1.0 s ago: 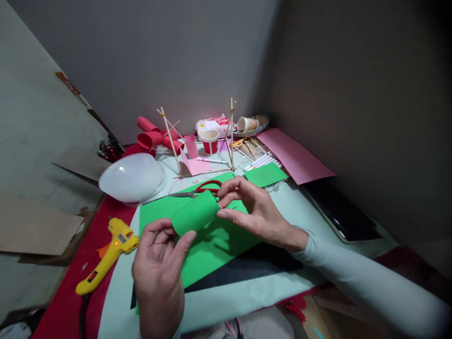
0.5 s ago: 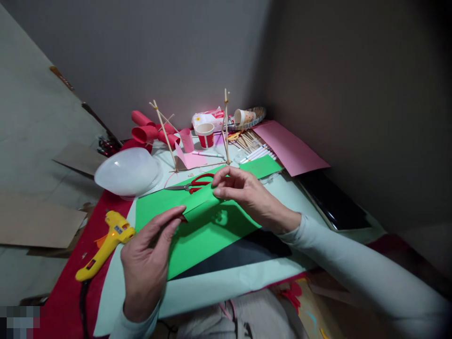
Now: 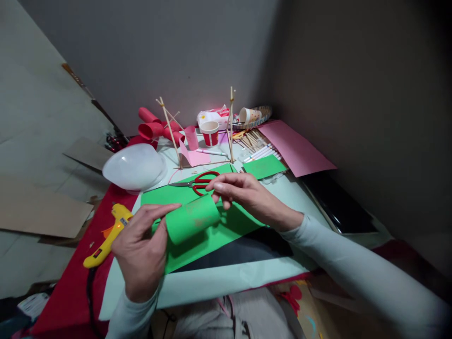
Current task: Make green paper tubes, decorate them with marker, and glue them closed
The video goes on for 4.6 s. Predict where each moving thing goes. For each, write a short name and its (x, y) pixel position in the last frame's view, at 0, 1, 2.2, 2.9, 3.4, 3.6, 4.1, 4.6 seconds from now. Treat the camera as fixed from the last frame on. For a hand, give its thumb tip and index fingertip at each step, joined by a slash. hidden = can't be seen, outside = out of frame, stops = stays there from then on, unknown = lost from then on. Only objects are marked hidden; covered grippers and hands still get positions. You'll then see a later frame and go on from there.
green paper tube: (192, 219) (204, 214) (206, 212) (211, 213) (209, 195) (214, 194) (213, 198) (211, 208)
left hand: (173, 213)/(179, 205) (210, 221)/(202, 194) (214, 219)/(208, 190) (215, 226)/(212, 197) (194, 198)/(196, 191) (199, 197)/(200, 191) (205, 196)/(204, 196) (194, 199)/(201, 200)
right hand: (211, 188)/(206, 193) (202, 197)/(202, 205) (208, 230)/(197, 199) (217, 200)/(212, 206) (217, 180)/(207, 184) (217, 178)/(209, 184) (221, 179)/(214, 185) (224, 193)/(207, 195)

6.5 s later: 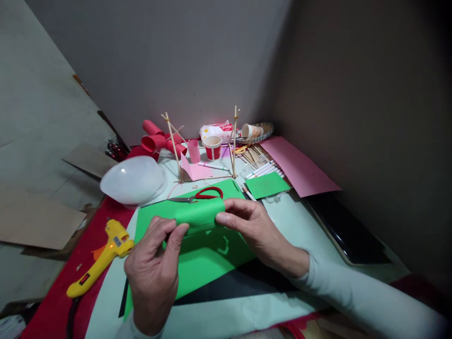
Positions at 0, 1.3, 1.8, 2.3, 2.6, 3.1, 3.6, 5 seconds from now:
green paper tube: (199, 215) (199, 220) (198, 226) (199, 219) (207, 227) (206, 228) (195, 210) (212, 209)
left hand: (184, 224)/(181, 232) (186, 231)/(180, 238) (184, 228)/(181, 238) (189, 237)/(190, 246) (196, 245)/(200, 238) (195, 243)/(198, 237) (189, 230)/(181, 244) (179, 214)/(178, 210)
right hand: (212, 220)/(220, 220) (242, 243)/(223, 244) (241, 254)/(219, 247) (228, 239)/(223, 236) (227, 226)/(235, 228) (232, 225)/(236, 235) (238, 197)/(224, 195) (227, 196)/(235, 204)

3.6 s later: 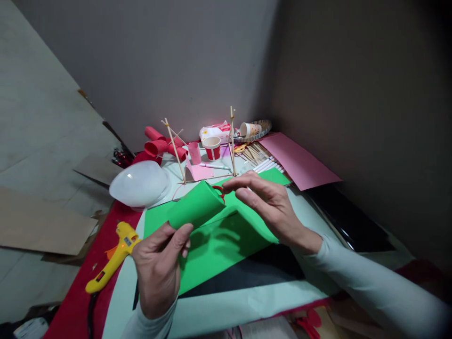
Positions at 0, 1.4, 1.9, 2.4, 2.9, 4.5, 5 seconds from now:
green paper tube: (196, 207) (212, 205) (217, 243) (211, 248) (180, 247) outside (5, 315)
yellow hot glue gun: (119, 251) (119, 251) (119, 251) (119, 251) (119, 251) (120, 251) (95, 258)
left hand: (191, 225)/(184, 239) (181, 211)/(181, 208) (213, 222)/(213, 207) (205, 237)/(194, 220) (169, 244)/(161, 239) outside outside
right hand: (233, 192)/(221, 191) (225, 192)/(234, 200) (220, 226)/(225, 225) (202, 235)/(208, 236) (172, 215)/(169, 212) (117, 276)/(113, 273) (105, 275)/(97, 267)

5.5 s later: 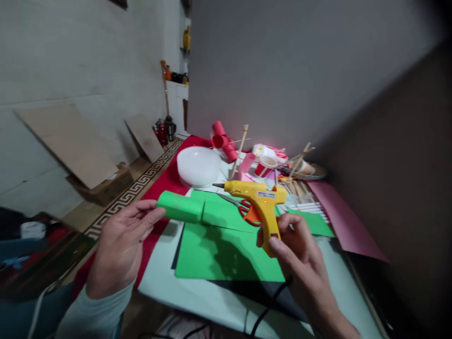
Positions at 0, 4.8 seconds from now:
green paper tube: (180, 207) (238, 209)
yellow hot glue gun: (263, 207) (297, 254)
left hand: (169, 210)/(156, 203) (231, 213)/(224, 205)
right hand: (269, 235)/(276, 233) (299, 266)/(278, 250)

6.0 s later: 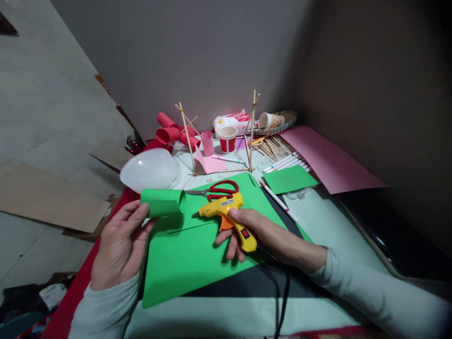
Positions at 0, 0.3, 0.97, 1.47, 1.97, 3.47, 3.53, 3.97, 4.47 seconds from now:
green paper tube: (163, 202) (168, 202) (205, 206) (207, 200) (220, 187) (209, 205) (206, 209) (205, 208) (199, 209)
yellow hot glue gun: (230, 213) (230, 219) (240, 240) stops
left hand: (154, 204)/(144, 202) (158, 205)/(150, 202) (195, 207)/(182, 203) (196, 208)/(185, 203) unknown
right hand: (225, 208)/(220, 234) (234, 215)/(249, 230) (215, 207)/(225, 220) (219, 209)/(220, 211) (239, 192)/(246, 197) (227, 213)/(224, 226) (226, 214)/(225, 227) (226, 217)/(229, 233) (225, 218)/(220, 222)

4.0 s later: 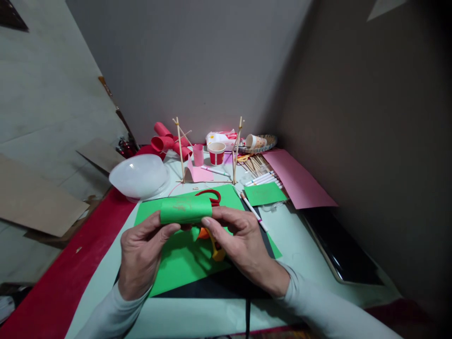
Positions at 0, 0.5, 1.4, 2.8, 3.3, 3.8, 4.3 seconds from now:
green paper tube: (186, 210) (180, 210) (160, 194) (215, 233) (214, 234) (172, 205) (142, 205)
right hand: (202, 218)/(203, 233) (201, 219)/(196, 223) (226, 191)/(223, 196) (206, 225)/(190, 231) (199, 224)/(187, 227) (218, 193)/(212, 199) (212, 198)/(212, 206)

